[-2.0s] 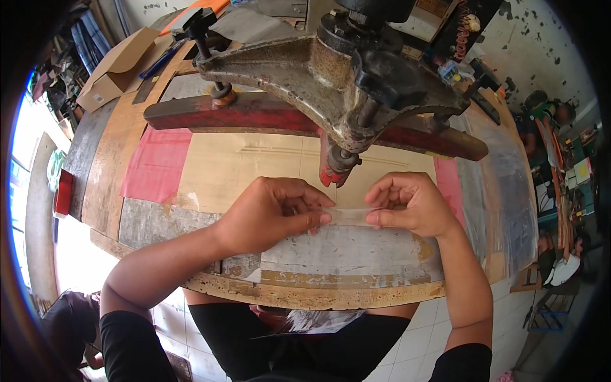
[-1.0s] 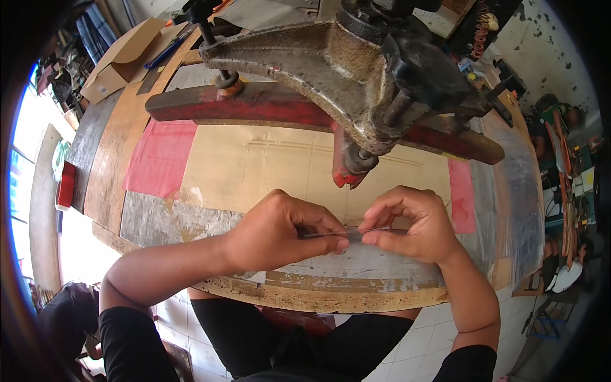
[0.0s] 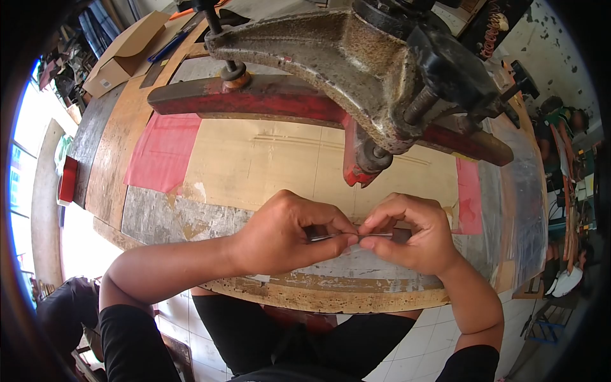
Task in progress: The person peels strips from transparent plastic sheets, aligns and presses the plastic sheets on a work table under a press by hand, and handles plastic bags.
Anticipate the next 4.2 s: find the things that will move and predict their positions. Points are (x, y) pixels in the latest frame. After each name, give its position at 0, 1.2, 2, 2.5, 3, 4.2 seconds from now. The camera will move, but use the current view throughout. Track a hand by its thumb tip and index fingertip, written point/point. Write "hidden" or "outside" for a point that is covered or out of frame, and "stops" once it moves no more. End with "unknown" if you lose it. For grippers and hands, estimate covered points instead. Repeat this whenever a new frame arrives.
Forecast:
left hand: (349, 244)/(350, 239) (344, 234)/(344, 231) (342, 233)/(346, 230) (347, 240)/(348, 236) (345, 231)/(337, 229) (339, 234)/(355, 210)
right hand: (365, 243)/(369, 225) (381, 233)/(392, 216) (378, 228)/(379, 214) (369, 238)/(372, 226) (380, 230)/(384, 218) (385, 230)/(375, 205)

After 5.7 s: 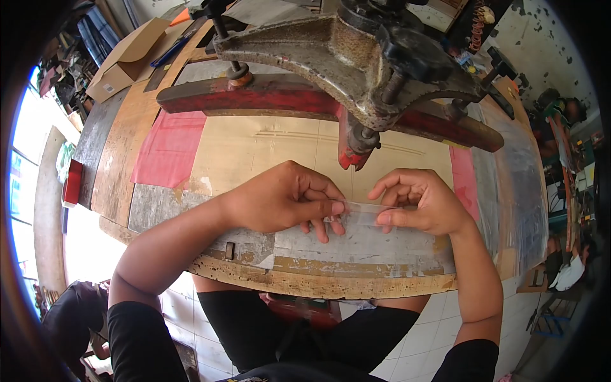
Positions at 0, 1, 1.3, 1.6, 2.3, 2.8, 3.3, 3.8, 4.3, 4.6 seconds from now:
long transparent plastic sheet: (357, 225) (358, 227) (355, 230) (354, 232) (353, 236) (356, 233) (353, 240) (356, 232) stops
left hand: (340, 212)/(345, 215) (343, 217)/(343, 217) (346, 224)/(346, 224) (348, 229)/(345, 229) (344, 221)/(345, 226) (339, 219)/(342, 224) (344, 230)/(342, 234) (338, 217)/(338, 222) (334, 203)/(325, 209) (336, 203)/(331, 208)
right hand: (383, 220)/(373, 199) (381, 224)/(373, 201) (369, 223)/(366, 202) (365, 221)/(367, 206) (364, 223)/(369, 212) (376, 222)/(380, 209) (361, 230)/(362, 217) (376, 217)/(383, 204) (389, 193)/(391, 182) (382, 200)/(377, 181)

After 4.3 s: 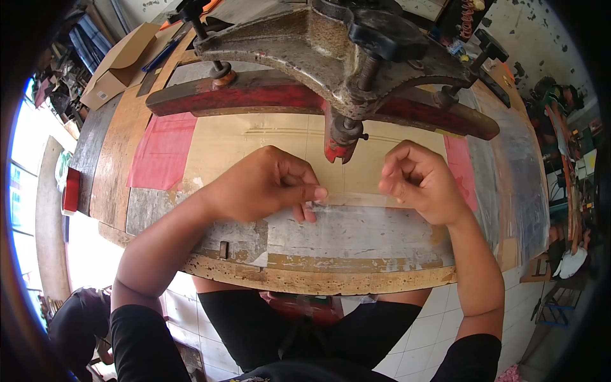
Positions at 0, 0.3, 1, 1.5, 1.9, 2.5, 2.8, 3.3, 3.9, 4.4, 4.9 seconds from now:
long transparent plastic sheet: (346, 222) (347, 222) (334, 216) (327, 219) (333, 227) (329, 221) (333, 222) stops
left hand: (324, 198)/(316, 204) (327, 197)/(322, 203) (314, 172)/(301, 174) (314, 169)/(315, 161) (307, 210)/(320, 174) (326, 216)/(319, 160) (328, 219)/(317, 161) (326, 207)/(314, 154) unknown
right hand: (381, 185)/(383, 174) (373, 192)/(368, 174) (369, 179)/(368, 173) (367, 165)/(366, 163) (361, 191)/(353, 174) (348, 200)/(355, 160) (347, 197)/(358, 153) (345, 197)/(360, 151) (346, 194)/(361, 146) (346, 200)/(360, 151) (344, 202)/(355, 152)

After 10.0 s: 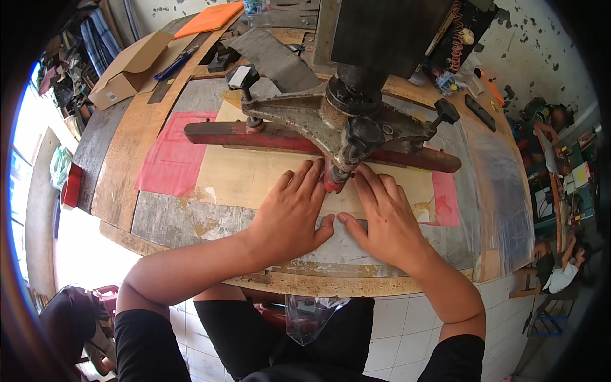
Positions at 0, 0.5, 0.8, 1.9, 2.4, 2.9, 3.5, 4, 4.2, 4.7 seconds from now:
long transparent plastic sheet: (332, 232) (332, 232) (332, 232) (330, 234) (332, 234) (332, 234) (331, 234) (322, 246) stops
left hand: (329, 218)/(320, 178) (329, 218)/(318, 179) (331, 218)/(321, 179) (322, 218)/(312, 185) (325, 216)/(316, 178) (325, 216)/(314, 178) (324, 216)/(314, 179) (310, 270)/(303, 231) (303, 305)/(297, 275) (296, 300)/(298, 283)
right hand: (346, 216)/(360, 174) (346, 217)/(360, 175) (347, 216)/(360, 174) (344, 219)/(362, 185) (345, 218)/(362, 185) (345, 219)/(361, 182) (345, 219)/(363, 185) (359, 255)/(372, 227) (373, 284)/(385, 263) (361, 297)/(373, 278)

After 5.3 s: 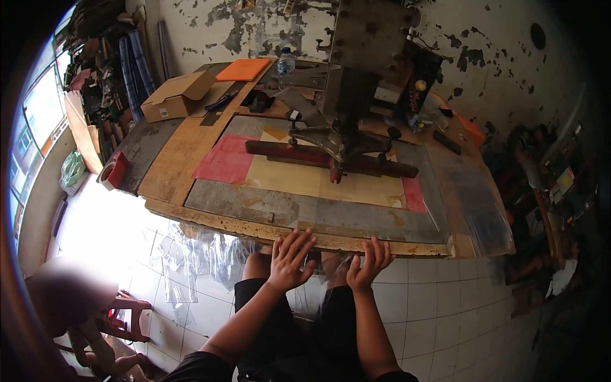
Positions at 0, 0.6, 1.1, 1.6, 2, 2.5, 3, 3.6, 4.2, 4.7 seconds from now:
long transparent plastic sheet: (327, 236) (327, 236) (327, 236) (327, 236) (327, 261) (325, 272) (318, 307) (318, 310) (329, 252) (327, 253)
left hand: (310, 260)/(313, 239) (310, 260)/(313, 239) (310, 261)/(312, 239) (311, 262)/(311, 239) (311, 264)/(312, 240) (310, 266)/(311, 246) (340, 245)/(345, 227) (322, 213)/(322, 203) (343, 227)/(346, 215) (321, 212)/(322, 199)

